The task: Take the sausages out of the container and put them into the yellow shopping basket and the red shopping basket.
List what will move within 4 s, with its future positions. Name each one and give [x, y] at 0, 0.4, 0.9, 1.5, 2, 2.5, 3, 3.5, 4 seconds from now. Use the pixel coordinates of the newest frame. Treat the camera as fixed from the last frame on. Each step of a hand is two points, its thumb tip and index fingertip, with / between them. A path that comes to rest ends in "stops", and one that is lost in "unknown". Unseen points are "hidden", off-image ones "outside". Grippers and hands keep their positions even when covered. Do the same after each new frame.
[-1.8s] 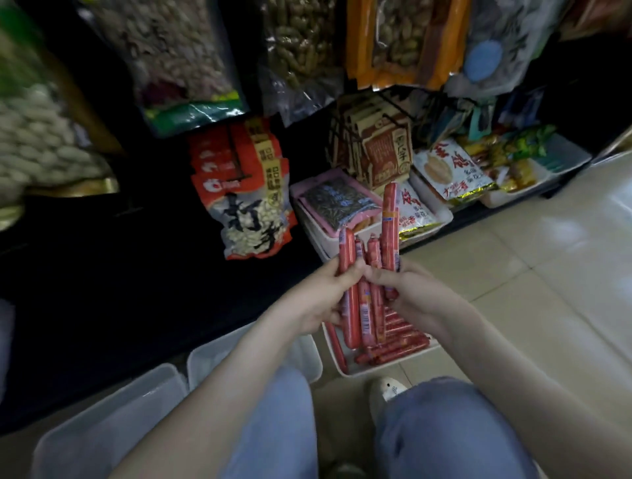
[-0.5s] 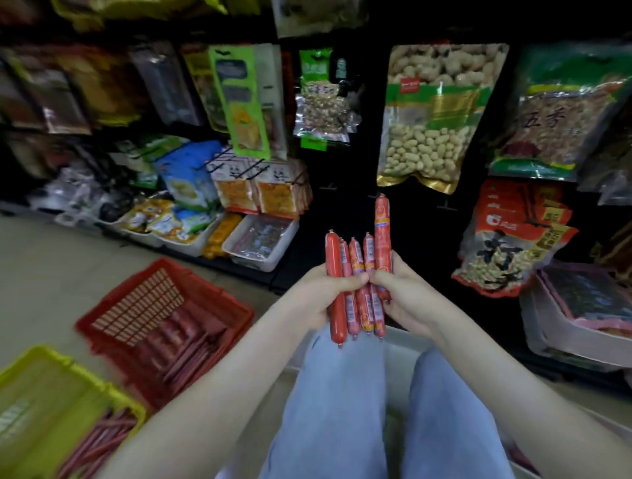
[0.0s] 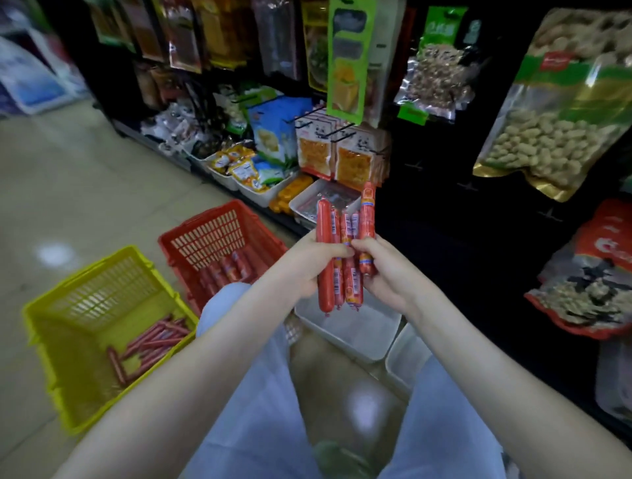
red sausage with orange label: [366, 227] [280, 216] [220, 240] [229, 281] hidden hidden hidden hidden hidden
plain red sausage: [325, 255] [249, 251] [139, 281] [163, 295] [200, 278] [247, 296] hidden hidden hidden
bunch of thin red sausages: [347, 259] [270, 249] [158, 269] [177, 283] [211, 269] [251, 253] hidden hidden hidden
left hand: [354, 254]/[356, 235] [280, 243]/[276, 226] [165, 265]/[159, 258] [178, 278]/[175, 275] [203, 261]/[212, 262] [239, 307]/[242, 297] [206, 271]/[208, 268] [154, 360]/[154, 348] [212, 256]/[213, 247]
right hand: [348, 241]/[337, 227] [267, 234]/[255, 221] [219, 252]/[223, 255] [235, 297]/[219, 289] [203, 277]/[199, 270] [252, 268]/[247, 261] [226, 280]/[214, 282] [181, 324]/[171, 309] [226, 250]/[218, 241]

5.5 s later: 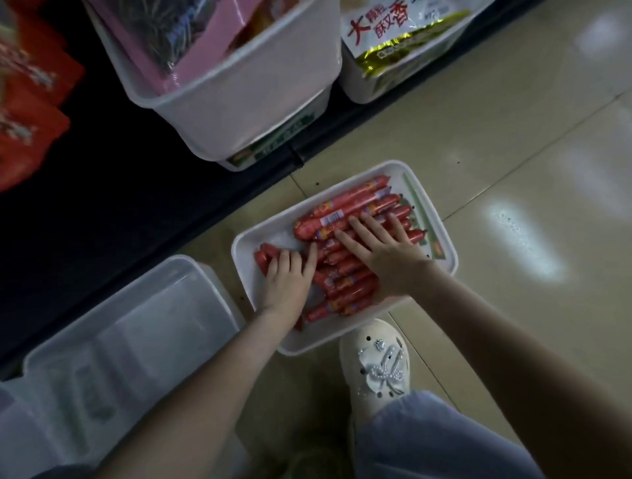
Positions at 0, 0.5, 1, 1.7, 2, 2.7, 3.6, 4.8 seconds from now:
red sausage with blue band: hidden [332, 242] [273, 238] hidden hidden hidden hidden outside
bunch of three red sausages: hidden [376, 259] [384, 274] hidden hidden hidden hidden outside
left hand: [301, 275]/[311, 241] [323, 250]/[313, 235] [284, 246]/[279, 257] unknown
right hand: [361, 292]/[339, 224] [367, 271]/[349, 237] [365, 264]/[354, 238] unknown

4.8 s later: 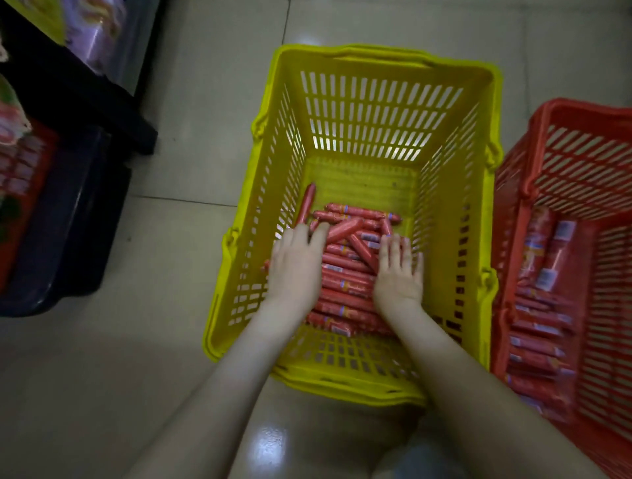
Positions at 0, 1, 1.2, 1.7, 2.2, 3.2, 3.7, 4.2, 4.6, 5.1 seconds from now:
left hand: [307, 247]/[320, 220] [466, 367]/[463, 300] [308, 295]/[309, 236] [241, 266]/[222, 219] [245, 278]/[264, 230] [540, 327]/[511, 256] [521, 320]/[506, 264] [532, 312]/[518, 250] [531, 303]/[516, 250] [568, 329]/[535, 284]
right hand: [386, 271]/[390, 233] [614, 394]/outside [484, 348]/[472, 268] [288, 303]/[267, 286] [299, 265]/[285, 247] [541, 314]/[557, 294] [506, 365]/[501, 338] [540, 309]/[522, 279] [498, 356]/[494, 313] [570, 322]/[582, 303]

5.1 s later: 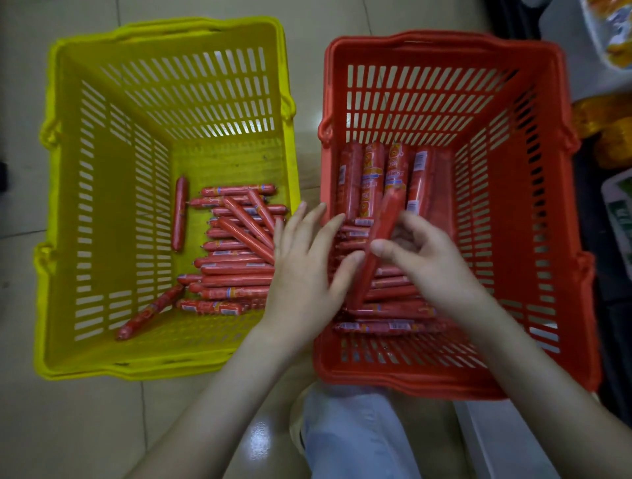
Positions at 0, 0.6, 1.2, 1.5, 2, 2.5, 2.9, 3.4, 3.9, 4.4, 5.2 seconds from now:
red sausage stick: [375, 247] [299, 228] [224, 230] [204, 284] [184, 275] [184, 275] [205, 270] hidden hidden hidden hidden
red sausage stick: [387, 293] [375, 314] [285, 232] [232, 286] hidden hidden hidden hidden hidden hidden hidden
red printed sausage: [151, 311] [151, 311] [151, 311] [163, 311] [182, 311] [202, 310] hidden hidden hidden hidden hidden
left hand: [358, 251]/[340, 219] [312, 262]/[301, 253] [285, 270]/[276, 219] [208, 296]/[228, 258] [171, 291]/[180, 257] [172, 323]/[162, 324] [219, 301]/[235, 267] [216, 286]/[236, 260] [177, 294]/[179, 271] [207, 271]/[227, 252] [227, 249]/[240, 223]
right hand: [365, 244]/[368, 224] [382, 325]/[377, 303] [279, 237]/[311, 163] [270, 262]/[266, 223] [277, 253]/[267, 223] [277, 255]/[271, 232] [277, 257]/[272, 235] [276, 257]/[273, 236] [277, 257]/[272, 237] [277, 256]/[272, 236] [352, 232]/[361, 199]

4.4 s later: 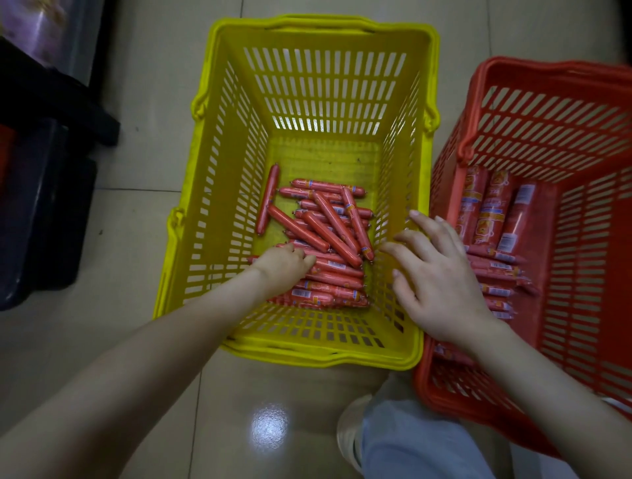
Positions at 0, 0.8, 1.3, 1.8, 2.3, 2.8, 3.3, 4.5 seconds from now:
plain dark red sausage: [268, 200] [268, 200] [268, 200] [273, 198] [331, 180] [331, 180] [331, 180] hidden
left hand: [292, 262]/[311, 247] [312, 244]/[328, 221] [283, 222]/[283, 200] [283, 224]/[266, 217] [303, 229]/[328, 201] [424, 223]/[407, 177] [454, 306]/[456, 270] unknown
right hand: [394, 268]/[385, 245] [459, 257]/[470, 224] [443, 300]/[444, 265] [456, 292]/[444, 271] [439, 297]/[442, 261] [448, 305]/[461, 263] [453, 357]/[448, 294] unknown

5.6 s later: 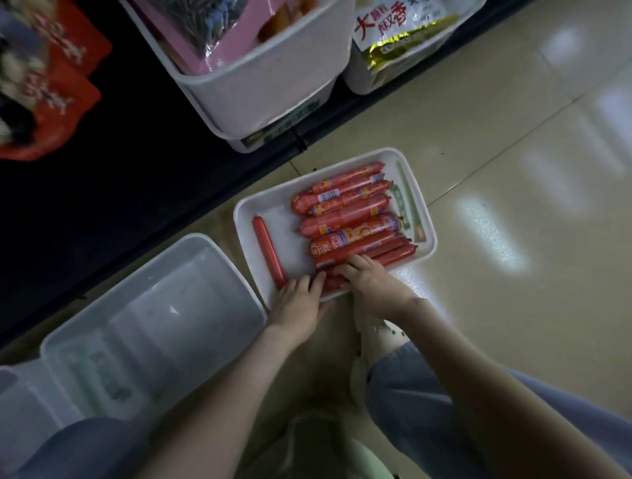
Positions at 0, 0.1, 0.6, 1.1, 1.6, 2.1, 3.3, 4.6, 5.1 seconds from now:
red sausage with orange tip: [331, 282] [333, 280] [315, 250] [312, 240] [306, 219] [63, 447] hidden hidden hidden
pair of red sausages: [367, 254] [367, 254] [367, 254] [352, 241] [360, 188] hidden hidden hidden hidden
left hand: [332, 294]/[323, 265] [334, 292]/[324, 263] [316, 262]/[304, 263] [309, 253]/[296, 251] [327, 221]/[323, 216] outside/[163, 371] unknown
right hand: [340, 284]/[333, 277] [351, 282]/[337, 268] [373, 263]/[351, 225] [379, 233]/[353, 214] [343, 215]/[339, 205] outside unknown

